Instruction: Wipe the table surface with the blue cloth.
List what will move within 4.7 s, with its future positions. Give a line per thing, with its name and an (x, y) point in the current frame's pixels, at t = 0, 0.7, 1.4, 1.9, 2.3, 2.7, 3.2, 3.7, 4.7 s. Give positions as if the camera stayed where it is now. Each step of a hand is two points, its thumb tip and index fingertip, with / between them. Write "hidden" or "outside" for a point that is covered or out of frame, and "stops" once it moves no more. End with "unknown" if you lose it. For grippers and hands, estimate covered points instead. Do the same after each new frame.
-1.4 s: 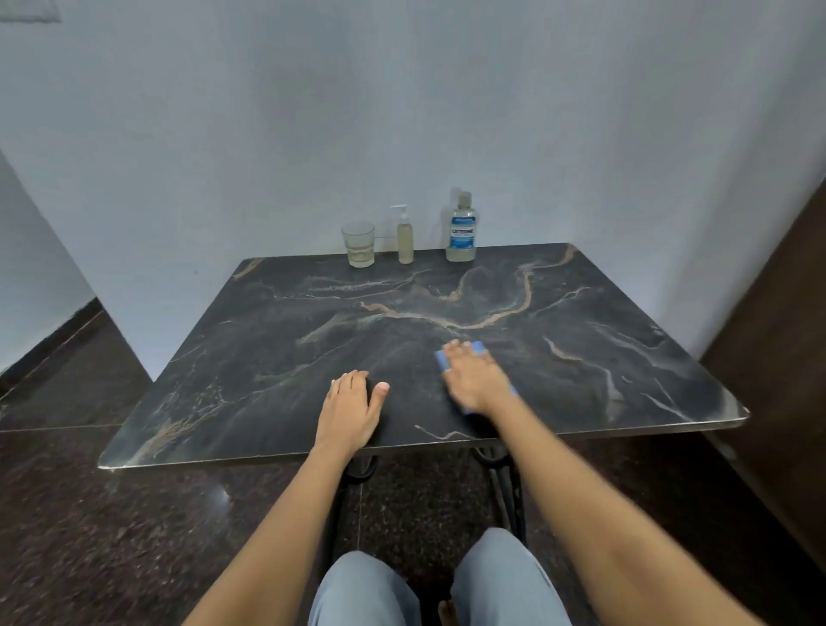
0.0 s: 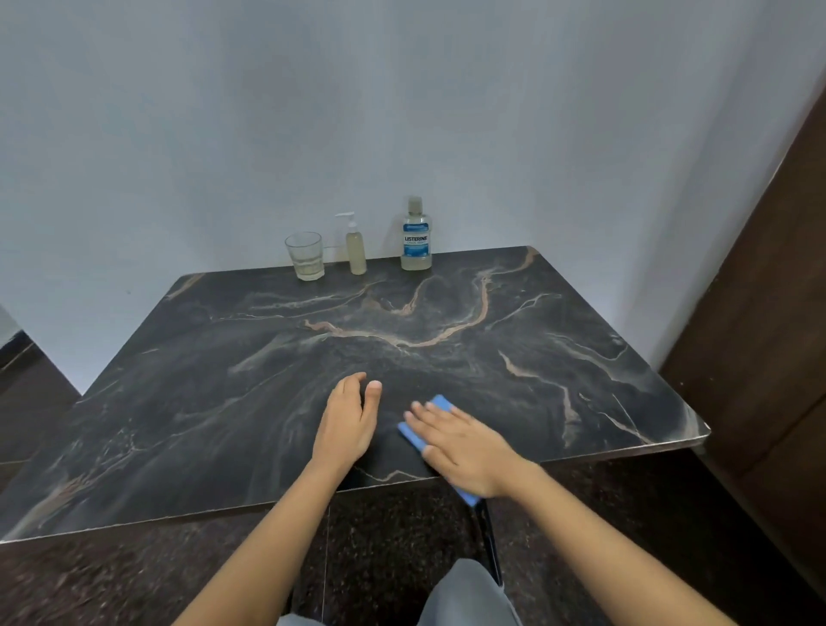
blue cloth: (445, 447) (429, 323) (427, 429) (441, 313) (285, 330) (218, 430) (244, 500) (176, 423) (384, 321)
left hand: (375, 382)/(364, 376) (307, 370)/(301, 363) (273, 362)/(269, 378) (236, 370)/(242, 373) (211, 360)/(210, 351) (169, 390)/(192, 389) (123, 417)/(137, 437) (94, 388)/(123, 393) (250, 380)/(240, 371)
right hand: (425, 441)/(411, 404) (407, 314)/(412, 297) (411, 424)/(400, 390) (417, 303)/(426, 289) (257, 336)/(261, 314) (179, 443)/(163, 421) (216, 513)/(182, 493) (154, 415)/(140, 398) (373, 313)/(377, 300)

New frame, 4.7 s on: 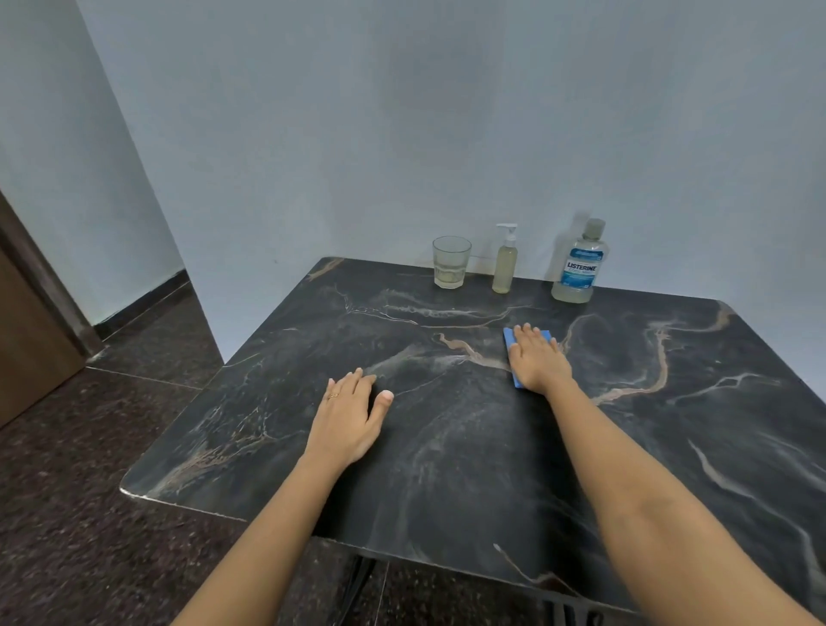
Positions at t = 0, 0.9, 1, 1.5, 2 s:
blue cloth: (529, 356) (448, 561) (439, 567) (444, 458) (403, 296)
left hand: (386, 392)/(373, 377) (383, 441)/(379, 431) (375, 434)/(375, 433) (337, 386)/(335, 401) (352, 323)/(344, 323)
right hand: (521, 345)/(524, 329) (386, 573)/(408, 485) (394, 587)/(397, 490) (455, 427)/(414, 423) (412, 283)/(397, 279)

